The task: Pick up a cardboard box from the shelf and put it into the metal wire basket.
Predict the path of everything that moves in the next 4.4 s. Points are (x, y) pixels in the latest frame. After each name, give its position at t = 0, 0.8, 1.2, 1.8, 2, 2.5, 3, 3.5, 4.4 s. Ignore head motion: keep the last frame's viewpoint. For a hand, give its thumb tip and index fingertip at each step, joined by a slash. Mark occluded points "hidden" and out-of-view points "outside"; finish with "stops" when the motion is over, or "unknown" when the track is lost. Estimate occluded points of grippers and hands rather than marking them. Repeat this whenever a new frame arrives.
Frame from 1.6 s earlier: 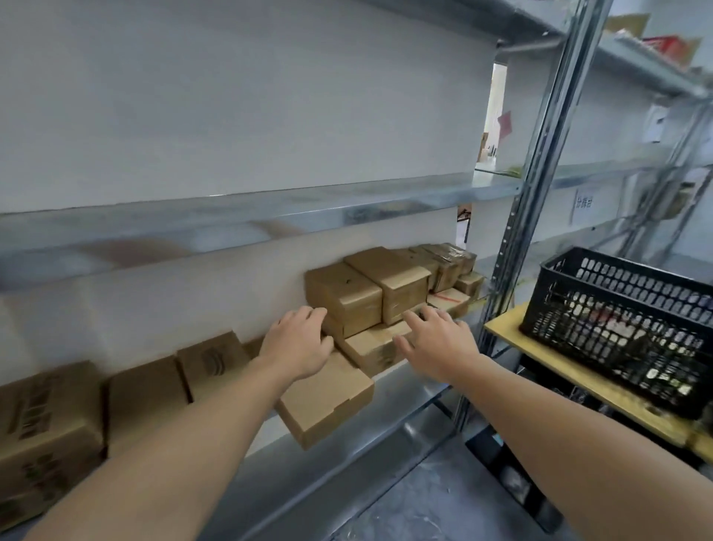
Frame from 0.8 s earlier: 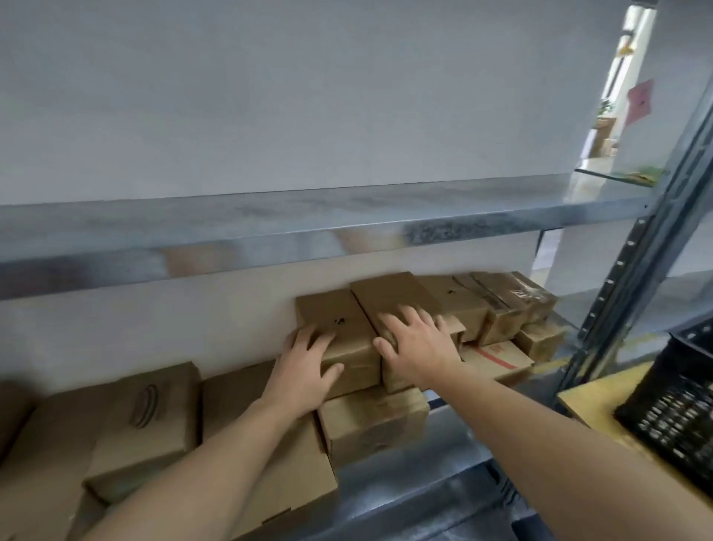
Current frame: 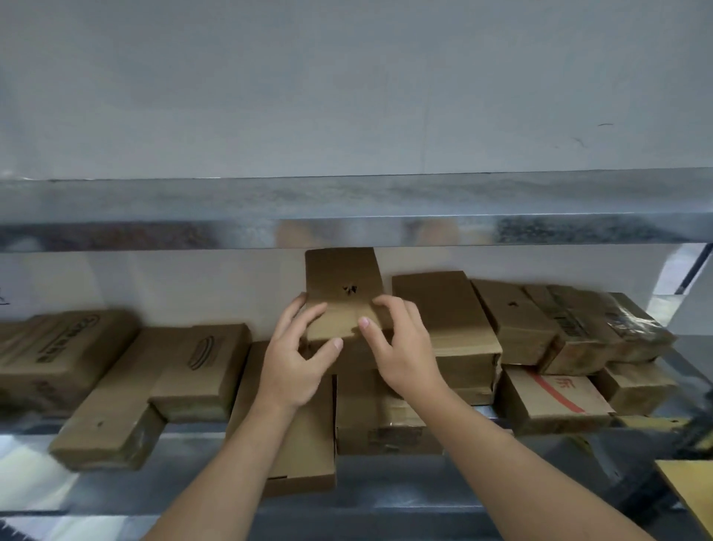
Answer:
cardboard box with green note: (345, 299) (192, 350) (3, 416) outside outside outside outside outside outside
left hand: (337, 336)/(328, 304) (160, 393)/(115, 363) outside outside unknown
right hand: (362, 318)/(371, 299) (217, 368)/(222, 349) outside/(21, 380) outside outside outside outside outside outside

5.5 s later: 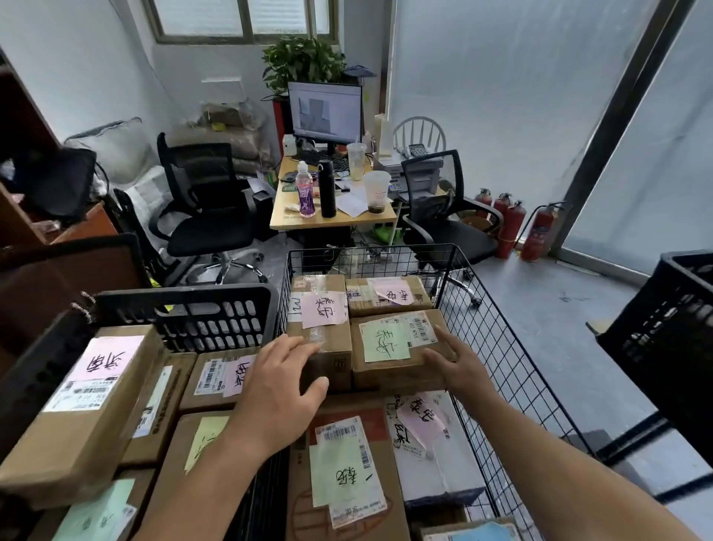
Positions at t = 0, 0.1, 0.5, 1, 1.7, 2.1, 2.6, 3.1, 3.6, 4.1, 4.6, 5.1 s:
left hand: (325, 371)/(318, 333) (324, 371)/(317, 333) (322, 377)/(315, 335) (313, 409)/(319, 360) outside unknown
right hand: (421, 355)/(433, 332) (412, 353)/(427, 331) (417, 351)/(430, 330) (409, 403)/(423, 377) unknown

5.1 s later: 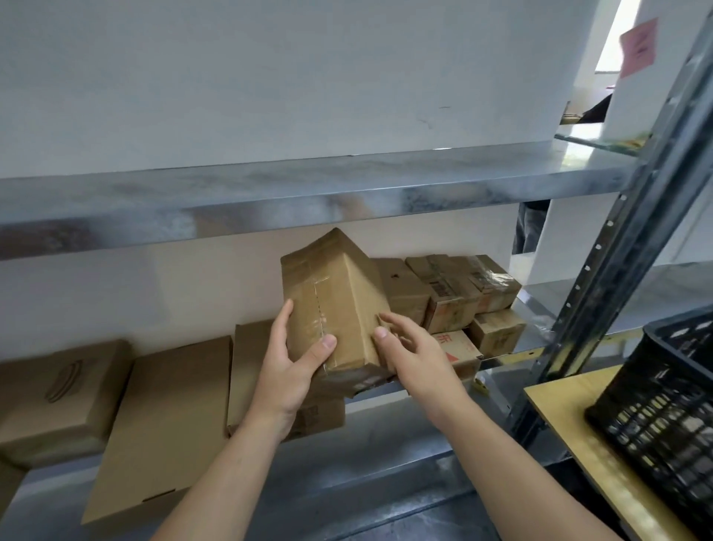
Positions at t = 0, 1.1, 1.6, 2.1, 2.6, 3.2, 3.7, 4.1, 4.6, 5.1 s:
large cardboard box with pale pink note: (336, 312) (306, 322) (229, 340) outside outside hidden hidden hidden outside outside
left hand: (338, 334)/(296, 294) (289, 372)/(250, 329) (208, 406)/(148, 354) outside unknown
right hand: (374, 324)/(375, 309) (362, 335)/(359, 318) (252, 389)/(282, 323) outside outside unknown

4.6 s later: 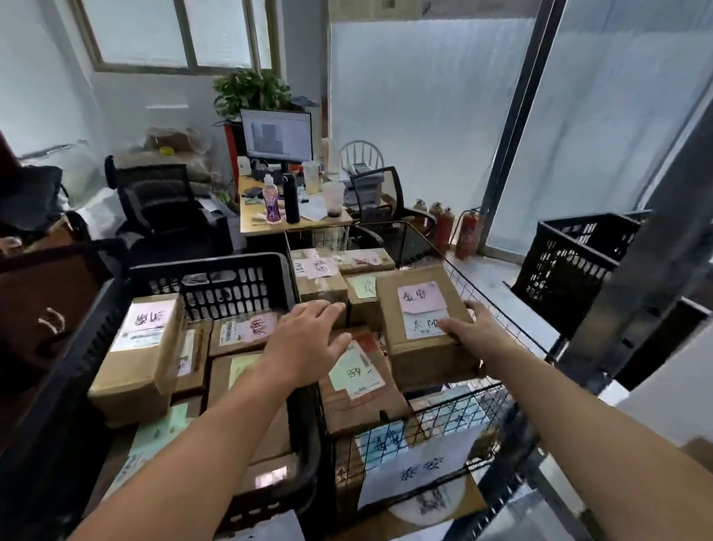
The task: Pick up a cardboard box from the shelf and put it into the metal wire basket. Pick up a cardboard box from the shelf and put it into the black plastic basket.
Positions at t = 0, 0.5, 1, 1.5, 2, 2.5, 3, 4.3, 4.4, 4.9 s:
large cardboard box with pale pink note: (424, 323) (422, 342) stops
left hand: (350, 331)/(342, 298) (354, 321)/(345, 292) (349, 325)/(340, 299) (348, 320)/(341, 291) (387, 363)/(388, 321) outside/(570, 491) unknown
right hand: (438, 324)/(458, 305) (434, 337)/(441, 305) (395, 357)/(393, 318) (405, 333)/(409, 316) (449, 387)/(475, 368) outside unknown

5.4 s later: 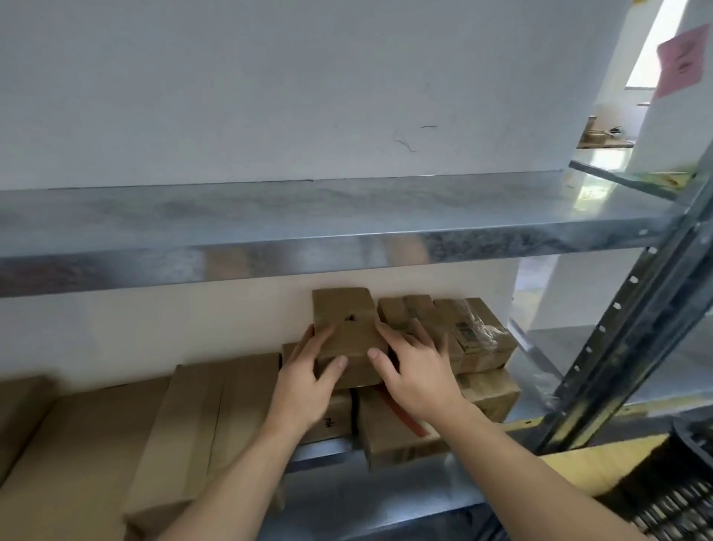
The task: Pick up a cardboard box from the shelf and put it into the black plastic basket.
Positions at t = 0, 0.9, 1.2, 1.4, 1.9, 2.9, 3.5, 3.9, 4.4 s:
small cardboard box with bright pink note: (349, 335) (210, 382) (65, 458) outside outside hidden hidden hidden hidden
left hand: (342, 355)/(333, 322) (154, 448)/(134, 395) outside outside outside unknown
right hand: (373, 346)/(377, 319) (234, 417)/(229, 379) outside/(67, 435) outside outside unknown

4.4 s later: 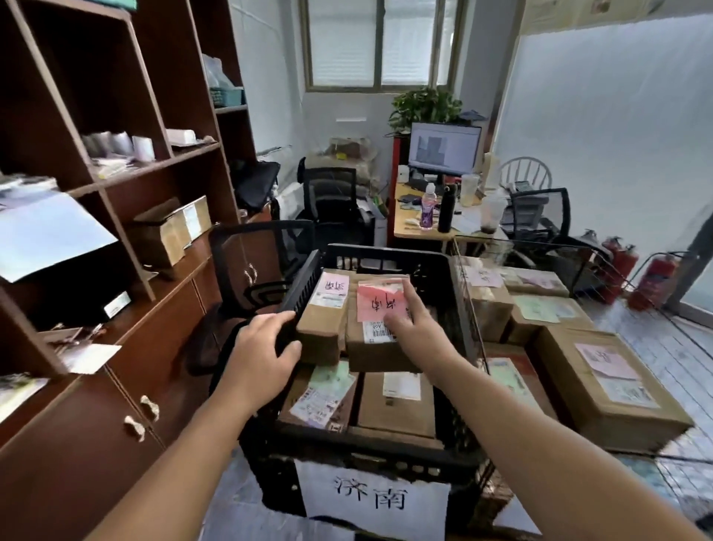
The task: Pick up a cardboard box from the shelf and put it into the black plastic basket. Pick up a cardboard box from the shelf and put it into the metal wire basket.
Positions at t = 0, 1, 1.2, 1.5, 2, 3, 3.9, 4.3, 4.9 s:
small cardboard box with bright pink note: (382, 321) (316, 395) (319, 395) (321, 395) (308, 374) hidden hidden hidden hidden
left hand: (296, 342)/(292, 311) (284, 341)/(285, 320) (285, 340)/(285, 319) (284, 340)/(284, 319) (286, 339)/(284, 317) (349, 358)/(362, 324) unknown
right hand: (388, 314)/(403, 276) (313, 403)/(317, 358) (315, 403)/(323, 356) (322, 396)/(332, 354) (305, 387)/(325, 346) (404, 384)/(424, 353) unknown

